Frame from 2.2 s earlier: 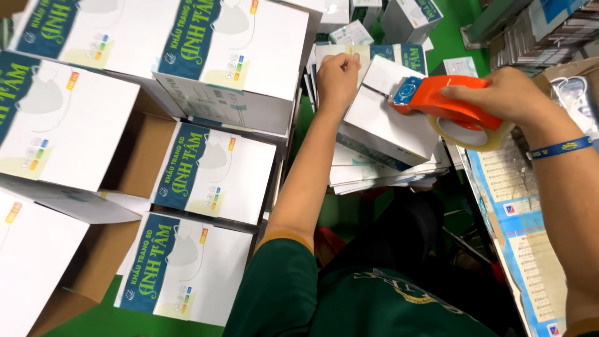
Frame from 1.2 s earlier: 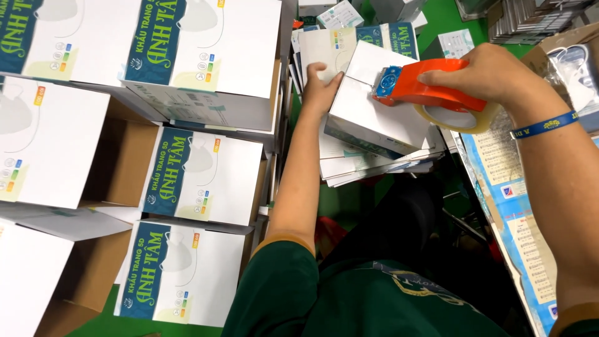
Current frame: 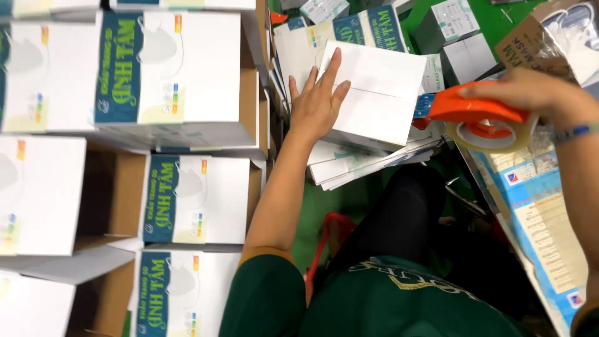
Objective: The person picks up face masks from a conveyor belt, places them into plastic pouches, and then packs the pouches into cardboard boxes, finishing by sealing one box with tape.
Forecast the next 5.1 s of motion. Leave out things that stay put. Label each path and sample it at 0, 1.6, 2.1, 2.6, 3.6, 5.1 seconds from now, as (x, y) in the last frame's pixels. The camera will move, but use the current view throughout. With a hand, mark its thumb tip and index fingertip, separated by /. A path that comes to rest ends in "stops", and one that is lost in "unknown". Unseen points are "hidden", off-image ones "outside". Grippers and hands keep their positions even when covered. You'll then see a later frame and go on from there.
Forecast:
orange tape dispenser: (475, 112) (373, 23) stops
white cardboard box with brown interior: (370, 95) (488, 59) (193, 93) (238, 35) (329, 96) (320, 79)
left hand: (347, 84)/(337, 52) (444, 170)/(424, 90) (285, 98)/(243, 69) outside/(188, 2) (393, 171)/(381, 136) (544, 178)/(548, 171)
right hand: (468, 96)/(494, 108) (517, 222)/(516, 190) unknown

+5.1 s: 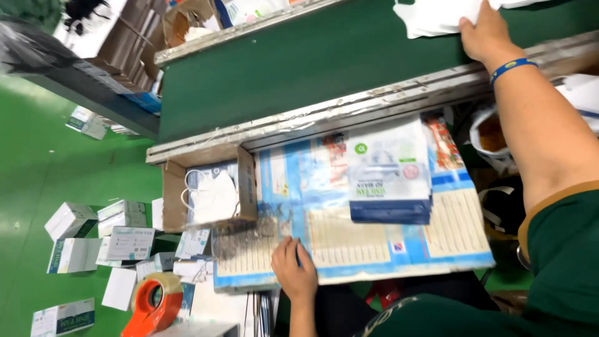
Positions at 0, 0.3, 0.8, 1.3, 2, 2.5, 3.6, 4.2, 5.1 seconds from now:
stack of white face masks: (442, 15) (395, 15) (320, 43) (331, 203) (340, 241) (355, 246) (399, 241) (366, 239) hidden
white and navy plastic pouch: (388, 168) (388, 168) (388, 168) (388, 168) (388, 168) (388, 168) (388, 170) (398, 202) (401, 286)
left hand: (299, 245)/(296, 238) (306, 249)/(301, 244) (305, 238)/(299, 233) (321, 255)/(264, 223) (341, 255)/(317, 225) (340, 260)/(332, 233) (382, 244)/(383, 229) (357, 232)/(359, 224) (389, 279)/(401, 269)
right hand: (462, 19)/(478, 3) (402, 52)/(422, 29) (324, 48)/(343, 22) (337, 218)/(330, 188) (338, 257)/(332, 232) (365, 284)/(351, 253) (388, 188)/(378, 189) (382, 237)/(376, 220) outside

